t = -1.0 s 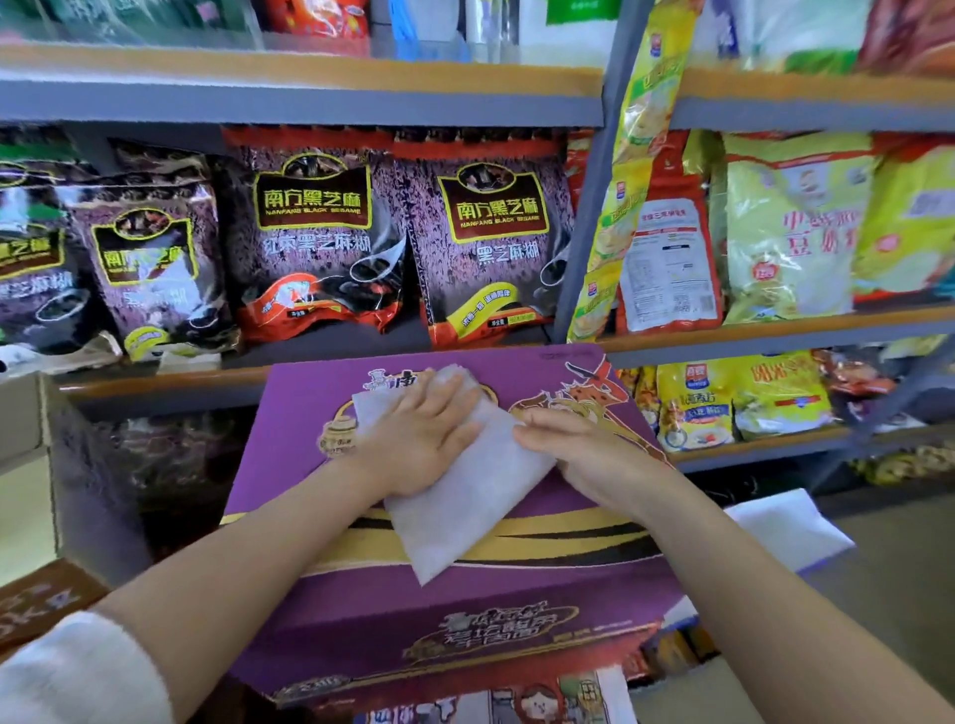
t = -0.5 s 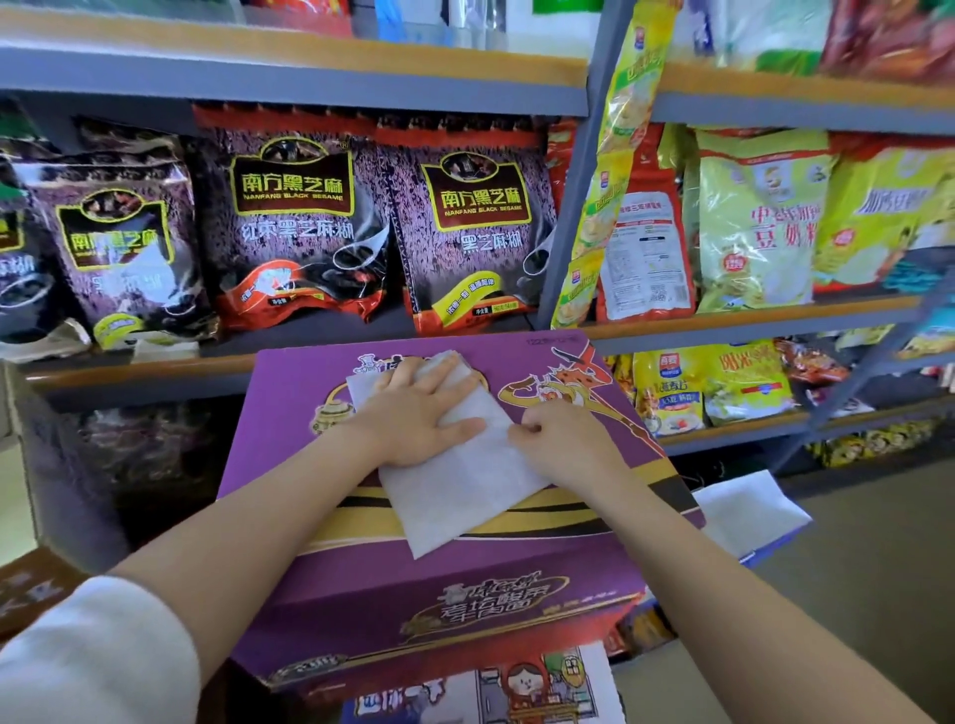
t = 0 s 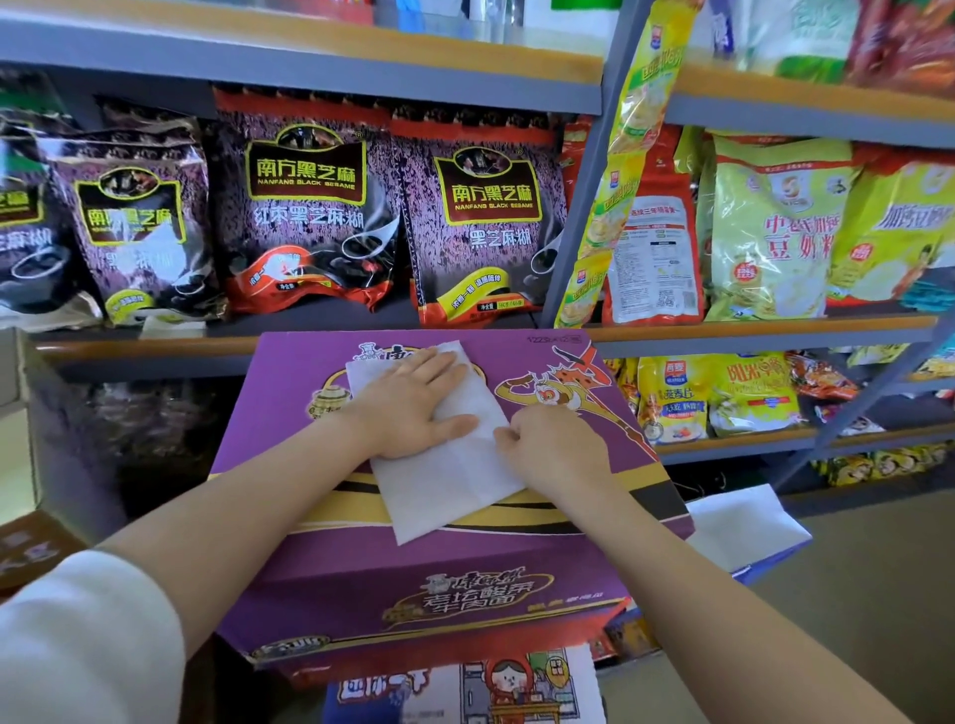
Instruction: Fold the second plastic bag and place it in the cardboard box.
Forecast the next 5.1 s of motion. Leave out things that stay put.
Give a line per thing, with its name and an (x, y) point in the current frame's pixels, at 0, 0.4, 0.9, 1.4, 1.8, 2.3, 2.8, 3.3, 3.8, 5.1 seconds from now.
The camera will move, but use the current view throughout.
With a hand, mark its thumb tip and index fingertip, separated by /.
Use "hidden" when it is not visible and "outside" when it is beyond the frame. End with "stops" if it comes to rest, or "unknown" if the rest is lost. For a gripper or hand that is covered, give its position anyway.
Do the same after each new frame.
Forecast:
white translucent plastic bag: (436, 445) (433, 444) (429, 434) (435, 438) (444, 431) (445, 429) (476, 447) (448, 435) (444, 439) (433, 448)
left hand: (477, 423)/(467, 360) (456, 391)/(446, 338) (473, 501)/(411, 400) (472, 504)/(406, 401) (485, 510)/(409, 402) (462, 517)/(421, 460) (433, 472)/(419, 499) (392, 447)/(379, 484) (412, 457)/(389, 467) (460, 496)/(379, 413)
right hand: (501, 422)/(524, 452) (486, 431)/(452, 387) (417, 420)/(427, 366) (416, 380)/(422, 325) (453, 399)/(458, 353) (516, 470)/(471, 454) (515, 422)/(515, 427) (470, 368)/(467, 376) (476, 369)/(479, 372) (462, 419)/(429, 377)

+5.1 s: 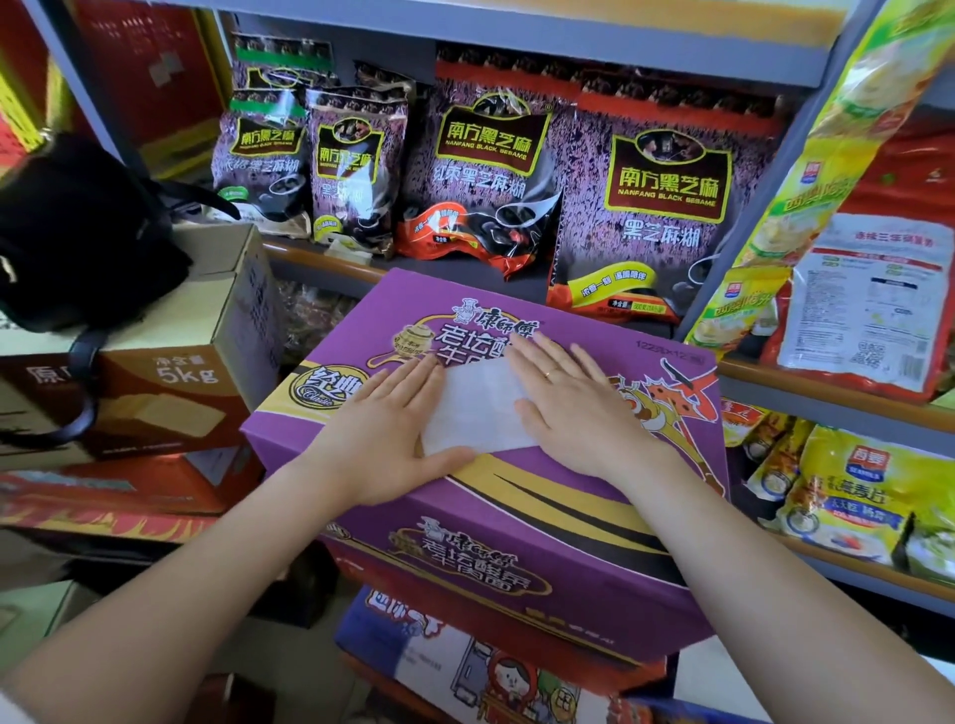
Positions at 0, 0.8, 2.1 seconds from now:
white translucent plastic bag: (480, 406) (457, 474) (818, 685)
left hand: (473, 452)/(446, 358) (382, 500)/(336, 495) (752, 641)/(732, 625)
right hand: (521, 392)/(506, 342) (501, 464)/(492, 466) (832, 680)/(839, 688)

